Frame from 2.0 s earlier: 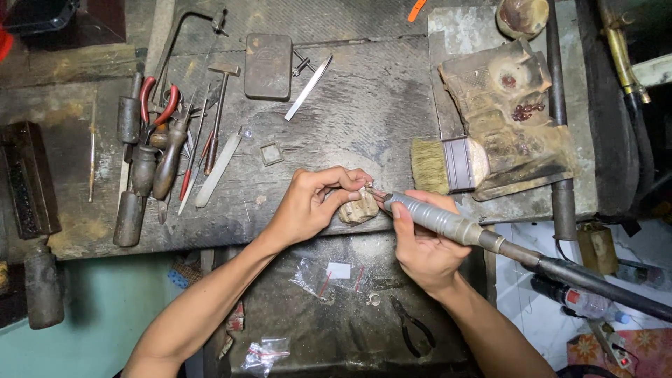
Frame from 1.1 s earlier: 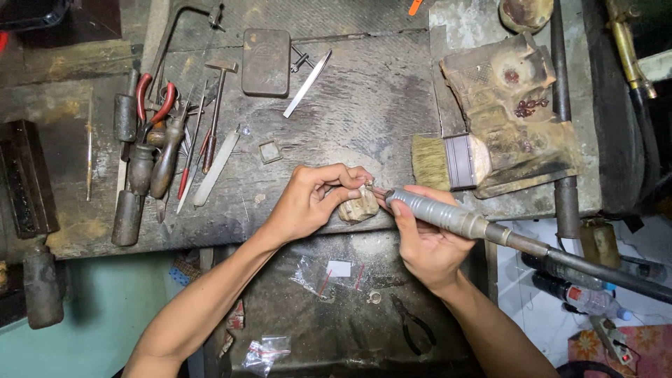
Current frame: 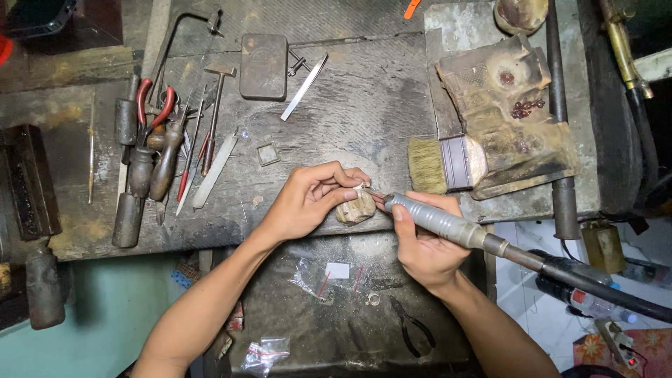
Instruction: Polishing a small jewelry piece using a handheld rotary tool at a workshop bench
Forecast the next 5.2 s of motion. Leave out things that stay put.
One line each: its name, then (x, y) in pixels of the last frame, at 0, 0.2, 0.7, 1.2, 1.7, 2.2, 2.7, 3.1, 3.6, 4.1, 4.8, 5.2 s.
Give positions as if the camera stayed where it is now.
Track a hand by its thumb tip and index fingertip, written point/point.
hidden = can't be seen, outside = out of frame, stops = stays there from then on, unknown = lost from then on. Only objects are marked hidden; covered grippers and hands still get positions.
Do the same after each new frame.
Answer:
gray rotary tool handpiece: (436, 220) (435, 220) (426, 219) (436, 221) (458, 214) (439, 223) (433, 222) (429, 221) (428, 221) (442, 221) (464, 203) (440, 207)
right hand: (396, 204)/(413, 200) (390, 205)/(408, 199) (380, 204)/(396, 199) (393, 201)/(405, 197) (425, 206)/(457, 191) (407, 212)/(425, 204) (401, 210)/(418, 204) (387, 207)/(408, 201) (384, 206)/(403, 198) (399, 204)/(417, 194) (440, 200)/(454, 187) (409, 200)/(421, 188)

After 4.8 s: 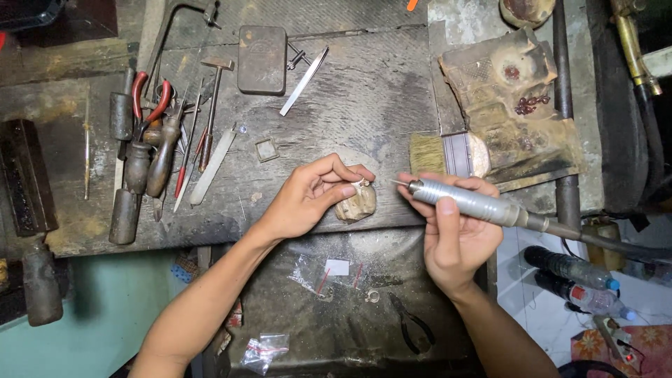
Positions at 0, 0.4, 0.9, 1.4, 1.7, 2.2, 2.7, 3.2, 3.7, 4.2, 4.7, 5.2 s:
gray rotary tool handpiece: (466, 203) (441, 207) (437, 206) (436, 207) (434, 208) (450, 223) (462, 207) (380, 92) (279, 126) (275, 118) (381, 155) (450, 211)
left hand: (354, 190)/(358, 182) (356, 191)/(357, 187) (355, 191)/(356, 189) (356, 192)/(356, 192) (357, 192)/(356, 192) (355, 190)/(356, 187) (353, 189)/(359, 179) (352, 190)/(357, 178) (351, 189)/(355, 162) (346, 191)/(351, 161) (352, 190)/(358, 172) (356, 190)/(364, 177)
right hand: (441, 200)/(456, 186) (410, 199)/(422, 187) (410, 195)/(421, 184) (394, 198)/(406, 187) (391, 200)/(405, 189) (415, 206)/(430, 198) (428, 188)/(438, 171) (336, 91)/(342, 70) (247, 150)/(243, 127) (245, 137)/(240, 114) (325, 152)/(336, 120) (425, 204)/(444, 192)

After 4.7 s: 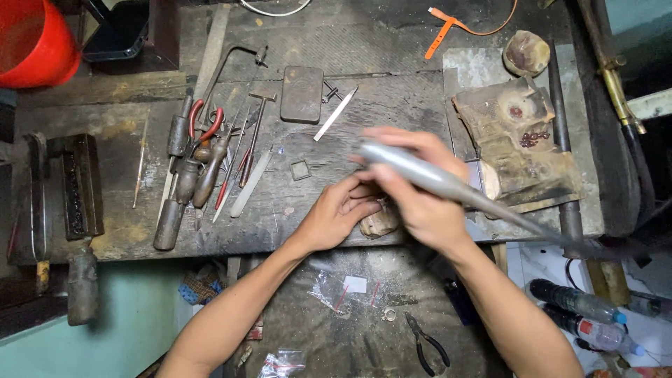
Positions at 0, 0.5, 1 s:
gray rotary tool handpiece: (416, 171) (467, 226) (456, 229)
right hand: (370, 167)/(378, 142) (446, 220)/(461, 210) (430, 218)/(452, 216)

